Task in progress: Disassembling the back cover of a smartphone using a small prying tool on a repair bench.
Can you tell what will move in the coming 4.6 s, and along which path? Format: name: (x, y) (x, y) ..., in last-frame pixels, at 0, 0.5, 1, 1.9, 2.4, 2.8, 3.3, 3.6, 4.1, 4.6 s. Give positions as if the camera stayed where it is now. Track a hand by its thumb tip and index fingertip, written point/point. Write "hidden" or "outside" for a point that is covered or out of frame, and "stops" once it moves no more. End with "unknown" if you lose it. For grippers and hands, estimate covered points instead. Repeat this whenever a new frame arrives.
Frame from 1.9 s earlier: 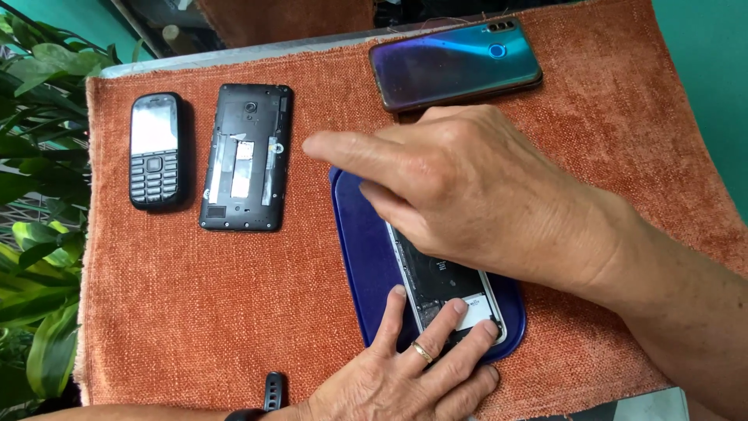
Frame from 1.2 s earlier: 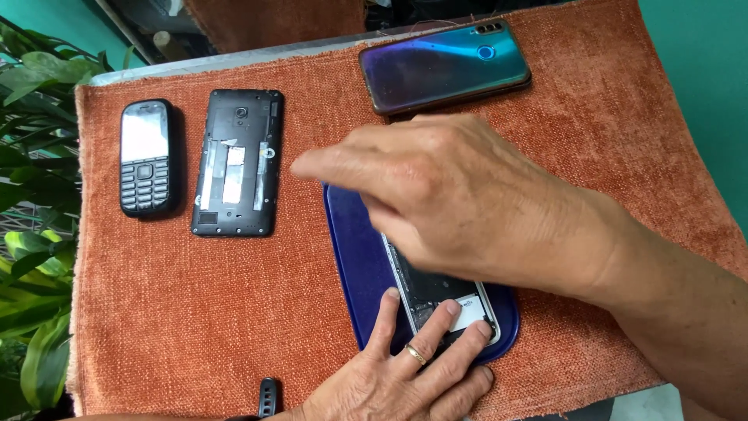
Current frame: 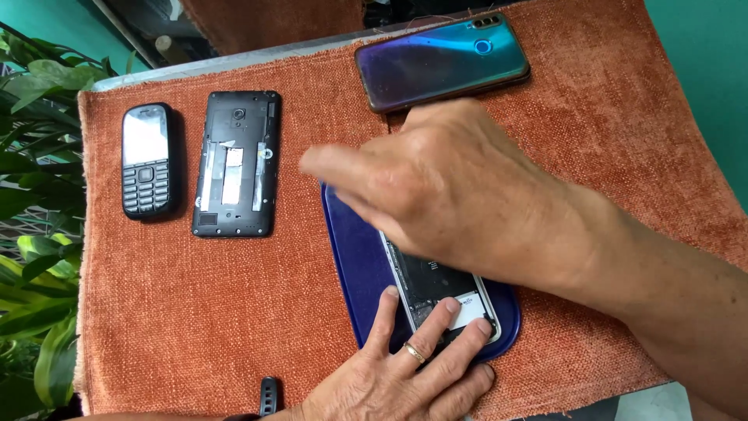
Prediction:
white-framed smartphone with exposed back: (437, 272) (440, 287) (437, 272) (440, 290) (439, 266) (440, 266) (442, 265) (440, 265) stops
left hand: (459, 397)/(490, 370) (464, 397)/(491, 370) (466, 400)/(489, 369) (456, 398)/(492, 368) (453, 389)/(490, 370) (458, 381)/(490, 363) (457, 385)/(492, 367) (456, 380)/(489, 364) (455, 385)/(488, 368) (457, 395)/(490, 370)
right hand: (341, 177)/(319, 173) (351, 191)/(313, 183) (344, 179)/(307, 185) (372, 194)/(284, 184) (322, 200)/(282, 169) (331, 195)/(290, 172) (327, 185)/(292, 163) (327, 179)/(288, 163) (325, 183)/(299, 153) (334, 189)/(302, 151)

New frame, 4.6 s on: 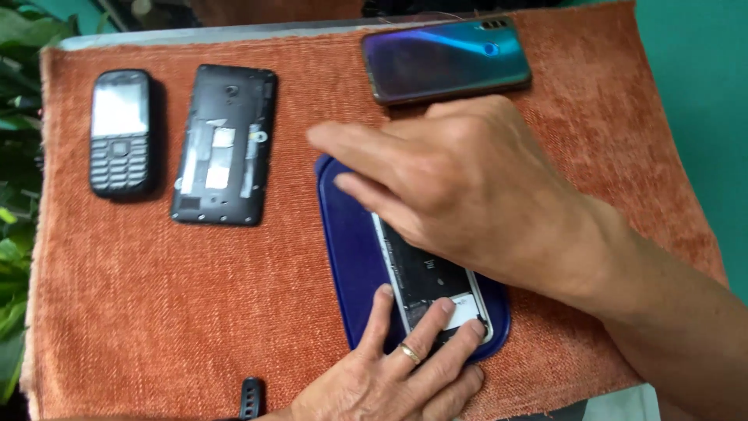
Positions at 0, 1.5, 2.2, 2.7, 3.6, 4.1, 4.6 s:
white-framed smartphone with exposed back: (430, 268) (429, 267) (435, 292) (431, 280) (435, 281) (432, 265) (433, 266)
right hand: (343, 178)/(315, 134) (353, 157)/(341, 158) (382, 181)/(295, 167) (347, 176)/(299, 160) (370, 190)/(290, 162) (360, 173)/(314, 141) (341, 165)/(326, 149)

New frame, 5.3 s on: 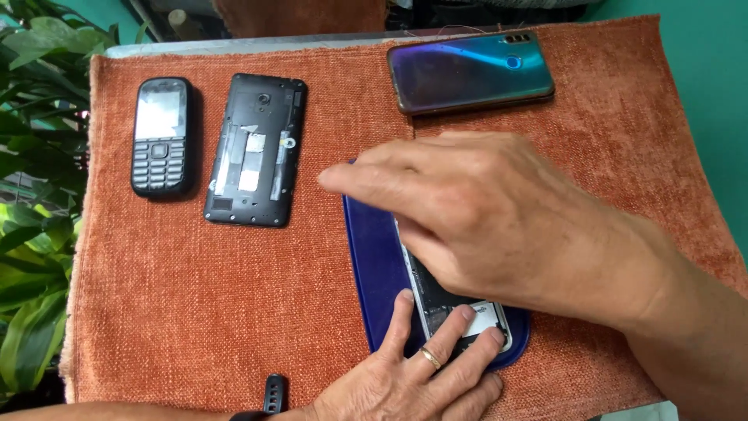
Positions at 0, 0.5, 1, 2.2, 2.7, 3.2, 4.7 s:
white-framed smartphone with exposed back: (451, 298) (453, 298) (452, 291) (450, 278) stops
left hand: (464, 400)/(499, 382) (475, 404)/(505, 377) (477, 411)/(504, 381) unknown
right hand: (400, 196)/(327, 175) (424, 178)/(351, 178) (376, 205)/(354, 169) (377, 162)/(337, 134) (400, 178)/(343, 144) (399, 175)/(349, 145) (379, 170)/(385, 167)

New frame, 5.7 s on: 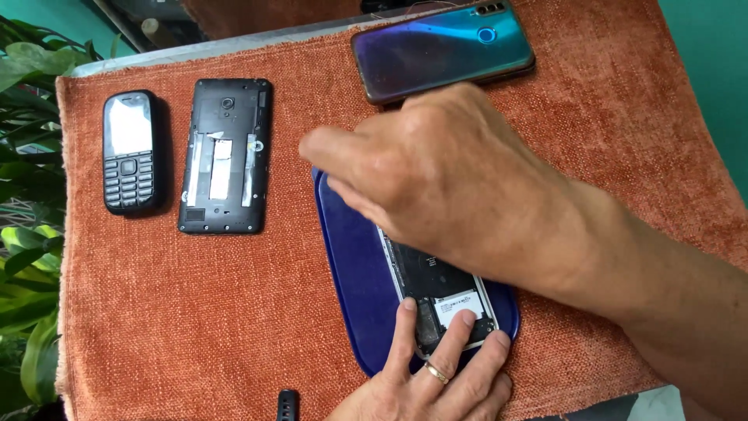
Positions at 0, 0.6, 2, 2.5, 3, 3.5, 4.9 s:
white-framed smartphone with exposed back: (432, 264) (434, 266) (440, 283) (435, 274) (438, 284) (427, 267) (430, 265)
left hand: (490, 390)/(509, 366) (493, 400)/(509, 369) (490, 402)/(511, 373) (492, 404)/(508, 369) (486, 399)/(509, 371) (491, 398)/(510, 375) (492, 391)/(492, 360)
right hand: (346, 160)/(356, 179) (338, 167)/(357, 176) (334, 185)/(303, 163) (328, 174)/(309, 169) (359, 179)/(278, 174) (324, 174)/(295, 159) (325, 176)/(278, 160)

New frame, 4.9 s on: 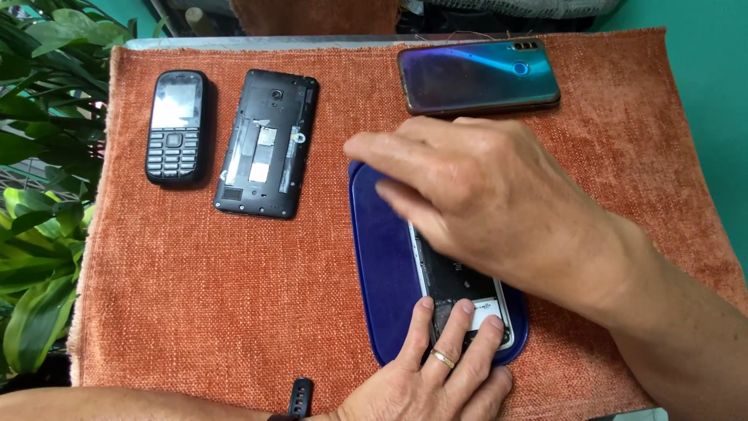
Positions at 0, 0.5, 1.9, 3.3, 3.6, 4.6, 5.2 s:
small brass-colored screwdriver: hidden hidden hidden (449, 164) (448, 163) (433, 153) (484, 125)
white-framed smartphone with exposed back: (458, 271) (460, 275) (465, 288) (464, 271) (464, 271) (478, 280) (478, 280)
left hand: (503, 398)/(505, 368) (506, 393)/(505, 368) (500, 396)/(512, 368) (514, 400)/(507, 366) (508, 399)/(508, 367) (400, 215)/(375, 199) (386, 182)/(368, 184)
right hand: (389, 173)/(355, 152) (416, 175)/(357, 149) (425, 176)/(361, 126) (435, 155)/(416, 141) (435, 157)/(414, 143) (415, 143)/(401, 101) (452, 115)/(436, 68)

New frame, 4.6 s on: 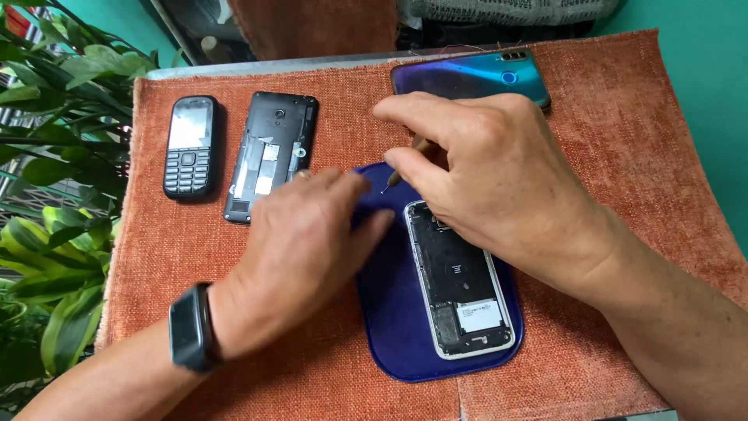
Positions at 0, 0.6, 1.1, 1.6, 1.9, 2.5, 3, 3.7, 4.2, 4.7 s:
small brass-colored screwdriver: (409, 158) (450, 130) (563, 183) (555, 165) (479, 197) (478, 196) (462, 203) (439, 181) (435, 182) hidden
left hand: (389, 218)/(365, 203) (377, 187)/(361, 189) (477, 407)/(490, 317) outside/(490, 329) stops
right hand: (393, 150)/(377, 112) (421, 123)/(402, 82) (556, 146)/(524, 123) (520, 151)/(528, 100) (448, 178)/(449, 145) (449, 174)/(449, 143) (438, 186)/(417, 160) (421, 175)/(391, 151) (413, 175)/(387, 136) (428, 189)/(380, 157)

